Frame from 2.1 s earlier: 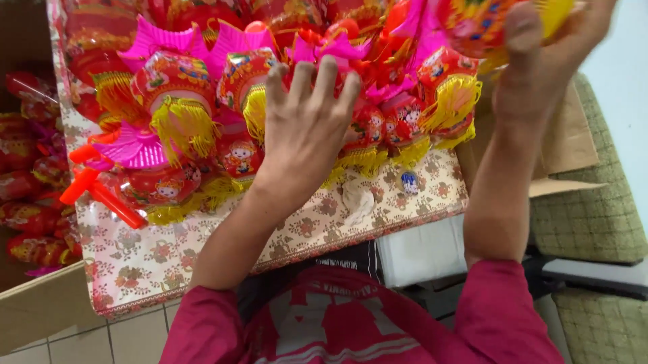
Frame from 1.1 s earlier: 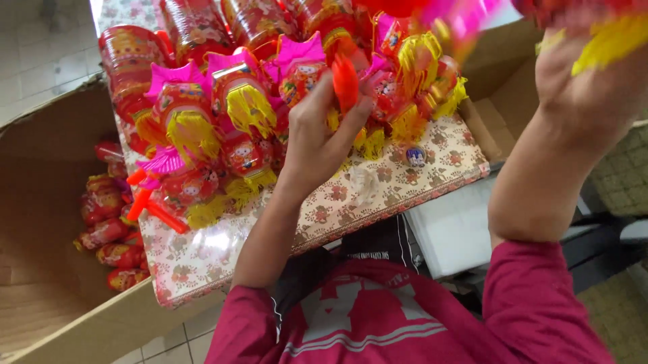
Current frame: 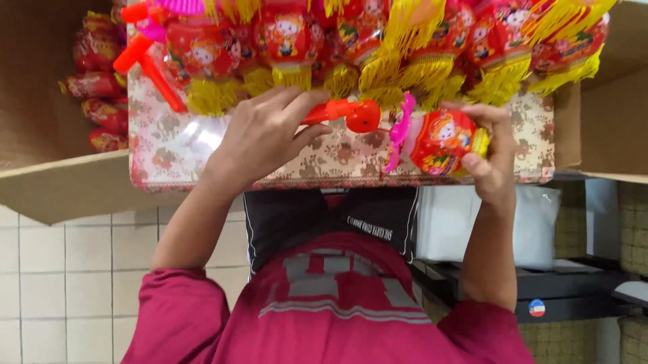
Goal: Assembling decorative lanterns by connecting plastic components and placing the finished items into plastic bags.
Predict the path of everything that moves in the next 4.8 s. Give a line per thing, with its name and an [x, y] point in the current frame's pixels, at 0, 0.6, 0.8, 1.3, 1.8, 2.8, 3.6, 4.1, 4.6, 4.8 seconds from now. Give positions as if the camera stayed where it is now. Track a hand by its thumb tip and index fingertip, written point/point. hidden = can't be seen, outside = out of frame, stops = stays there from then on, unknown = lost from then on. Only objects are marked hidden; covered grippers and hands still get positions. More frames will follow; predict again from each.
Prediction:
red lantern with pink roof and yellow tassel: [441, 142] [444, 119] [440, 108] [424, 114] [409, 128] [413, 111] [366, 137] [397, 141] [424, 144] [434, 132]
orange plastic handle tube: [319, 112] [342, 100] [351, 117] [338, 123] [352, 112] [333, 121] [288, 103] [293, 145] [296, 139] [285, 140]
left hand: [326, 129]/[324, 100] [345, 110]/[340, 94] [349, 114]/[351, 106] [340, 125]/[339, 110] [348, 110]/[354, 97] [346, 127]/[338, 126] [292, 118]/[303, 100] [314, 167]/[295, 144] [301, 151]/[293, 137] [292, 151]/[284, 134]
right hand: [464, 158]/[464, 110] [453, 131]/[449, 114] [353, 133]/[365, 99] [348, 123]/[348, 105] [367, 107]/[369, 93] [346, 128]/[348, 120] [391, 84]/[397, 77] unknown

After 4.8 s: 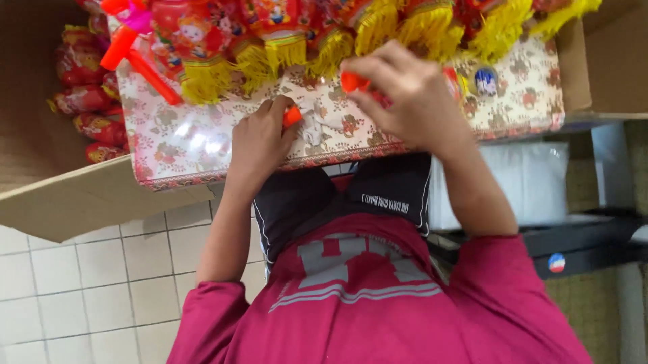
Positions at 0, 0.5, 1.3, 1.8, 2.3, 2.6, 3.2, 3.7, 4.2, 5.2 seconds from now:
red lantern with pink roof and yellow tassel: [446, 87] [437, 101] stops
orange plastic handle tube: [291, 117] [282, 104] [297, 80] [502, 71] [508, 45] [509, 23] outside [479, 76] [423, 1] [260, 111]
blue and white battery: [483, 82] [483, 82] [483, 82] [491, 75] [598, 60] [541, 45] hidden hidden hidden hidden
blue and white battery: [490, 83] [490, 83] [490, 83] [490, 83] [490, 83] [490, 83] [490, 83] [501, 70] [520, 2] hidden
left hand: [299, 127]/[289, 111] [288, 114]/[283, 102] [304, 89]/[309, 60] [502, 85]/[523, 48] [506, 65]/[521, 26] [511, 35]/outside outside/[445, 31] [487, 97]/[483, 59] [437, 35]/outside [262, 100]/[281, 127]
right hand: [350, 96]/[349, 72] [339, 102]/[327, 78] [390, 142]/[384, 138] [476, 93]/[490, 73] [609, 68]/[630, 57] [548, 47]/[572, 40] [527, 64]/[525, 50] [500, 71]/[510, 68] [526, 14]/[588, 12] [347, 99]/[323, 95]

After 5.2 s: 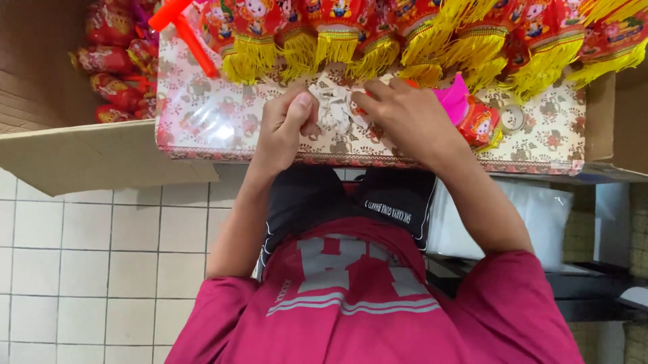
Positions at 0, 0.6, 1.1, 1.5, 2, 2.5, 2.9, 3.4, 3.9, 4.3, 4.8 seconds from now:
red lantern with pink roof and yellow tassel: [472, 120] [442, 134] [462, 117] [456, 64] [453, 45] [457, 44] [463, 38] [461, 45] [459, 47] [469, 34] [481, 32]
orange plastic handle tube: [302, 101] [336, 101] [422, 18] outside outside outside outside outside outside outside outside
blue and white battery: hidden [349, 93] [433, 18] hidden hidden hidden hidden hidden hidden hidden hidden
left hand: [307, 91]/[317, 121] [351, 108]/[354, 86] [409, 31]/outside outside outside outside outside outside outside outside outside
right hand: [384, 107]/[361, 98] [386, 70]/[381, 48] [414, 42]/outside outside outside outside outside outside outside outside outside

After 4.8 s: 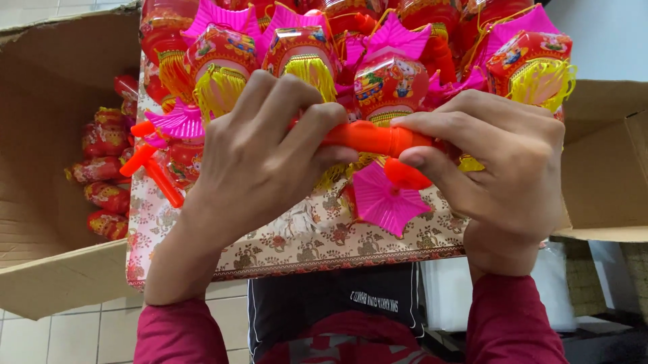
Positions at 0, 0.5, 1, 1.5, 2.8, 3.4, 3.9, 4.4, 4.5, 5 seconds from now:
red lantern with pink roof and yellow tassel: [387, 198] [387, 198] [386, 200] [385, 209] [402, 209] [387, 218] [401, 196] [423, 195] [426, 198] [434, 202]
orange plastic handle tube: [349, 135] [351, 136] [352, 135] [355, 143] [354, 122] [357, 127] [299, 152] [303, 130] [311, 127] [297, 128]
left hand: [365, 153]/[331, 119] [361, 134]/[335, 123] [356, 128]/[339, 124] [361, 127]/[340, 124] [360, 136]/[346, 112] [349, 148]/[380, 110] [302, 120]/[322, 121] [297, 124]/[311, 136] [299, 138]/[329, 128] [291, 134]/[311, 147]
right hand: [391, 156]/[394, 121] [380, 147]/[385, 118] [387, 145]/[393, 111] [383, 159]/[394, 119] [399, 168]/[410, 89] [380, 287]/[450, 208] [414, 227]/[448, 163] [426, 226]/[476, 167] [430, 232]/[479, 169] [436, 231]/[496, 170]

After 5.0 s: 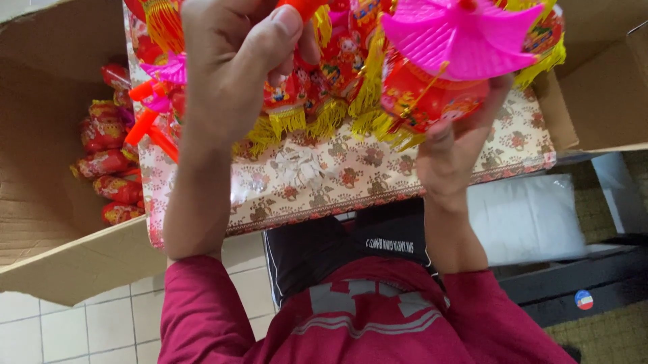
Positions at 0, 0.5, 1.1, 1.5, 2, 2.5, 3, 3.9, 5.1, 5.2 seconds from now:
red lantern with pink roof and yellow tassel: [440, 83] [400, 152] [387, 153] [396, 157] [377, 141] [383, 135] [387, 133] [386, 134] [390, 139] [395, 142]
orange plastic handle tube: [299, 10] [268, 121] [333, 114] [338, 86] [339, 83] [357, 63] [362, 57] [361, 76] [353, 42] [357, 46]
left hand: [294, 13]/[314, 37] [286, 143]/[254, 114] [331, 128]/[309, 120] [337, 91]/[326, 78] [327, 84]/[322, 76] [350, 70]/[348, 49] [362, 64]/[361, 35] [371, 89]/[368, 71] [356, 45]/[369, 34] [365, 50]/[373, 40]
right hand: [445, 127]/[499, 54] [405, 183]/[407, 115] [408, 155]/[406, 97] [339, 94]/[346, 75] [345, 86]/[344, 62] [363, 74]/[373, 53] [374, 70]/[385, 49] [379, 77]/[384, 81] [378, 104]/[378, 91] [382, 114]/[386, 91]

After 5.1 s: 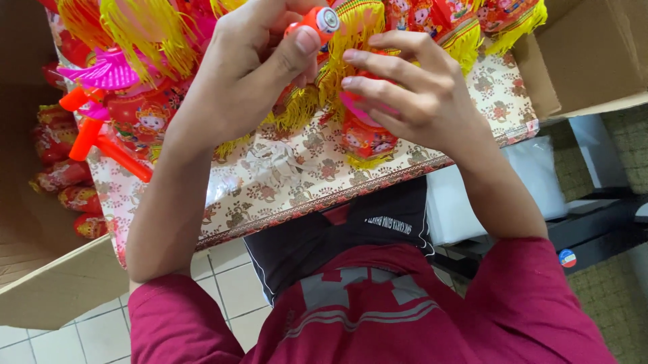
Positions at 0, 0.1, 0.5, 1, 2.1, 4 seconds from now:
red lantern with pink roof and yellow tassel: [369, 129] [373, 132] [384, 120] [378, 126] stops
orange plastic handle tube: [310, 28] [316, 33] [333, 59] [355, 85] [450, 94] [420, 48]
blue and white battery: [328, 20] [336, 28] [358, 58] [375, 87] [465, 107] [464, 102]
left hand: [313, 33]/[329, 15] [324, 38]/[335, 23] [353, 74]/[351, 54] [371, 102]/[369, 83] [459, 110]/[461, 82] [442, 42]/[431, 40]
right hand: [350, 95]/[348, 81] [356, 106]/[357, 80] [416, 121]/[441, 75] [403, 133]/[416, 112] [443, 125]/[459, 106] [471, 108]/[476, 105]

